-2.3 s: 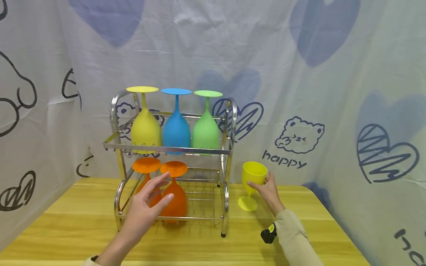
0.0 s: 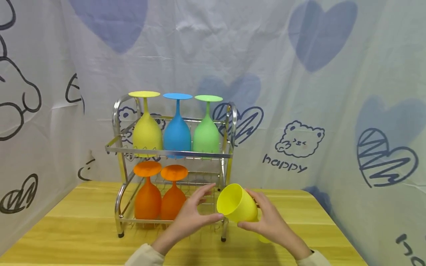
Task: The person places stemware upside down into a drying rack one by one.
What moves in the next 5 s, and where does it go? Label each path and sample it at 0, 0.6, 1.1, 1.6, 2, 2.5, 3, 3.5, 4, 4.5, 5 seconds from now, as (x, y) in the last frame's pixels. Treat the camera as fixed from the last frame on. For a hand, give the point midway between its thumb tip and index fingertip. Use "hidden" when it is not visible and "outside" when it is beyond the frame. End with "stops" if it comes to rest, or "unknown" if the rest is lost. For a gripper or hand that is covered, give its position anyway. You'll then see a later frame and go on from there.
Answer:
yellow plastic goblet: (241, 206) (240, 212) (241, 212) (228, 198) (226, 197) (227, 199) (227, 201) (221, 203) (218, 201) (213, 200) (206, 197)
left hand: (218, 195) (230, 202) (231, 204) (208, 194) (204, 191) (203, 193) (200, 194) (160, 191) (125, 186) (123, 190) (125, 190)
right hand: (237, 202) (235, 208) (237, 209) (243, 207) (237, 195) (231, 194) (231, 195) (223, 195) (216, 193) (210, 190) (204, 189)

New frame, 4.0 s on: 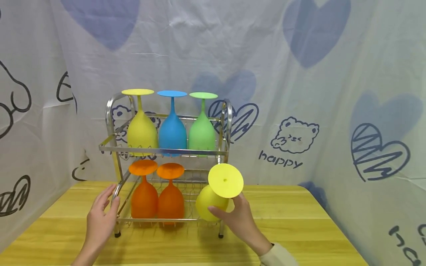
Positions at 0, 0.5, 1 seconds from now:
yellow plastic goblet: (214, 199) (210, 197) (203, 194)
right hand: (212, 191) (207, 187) (200, 187)

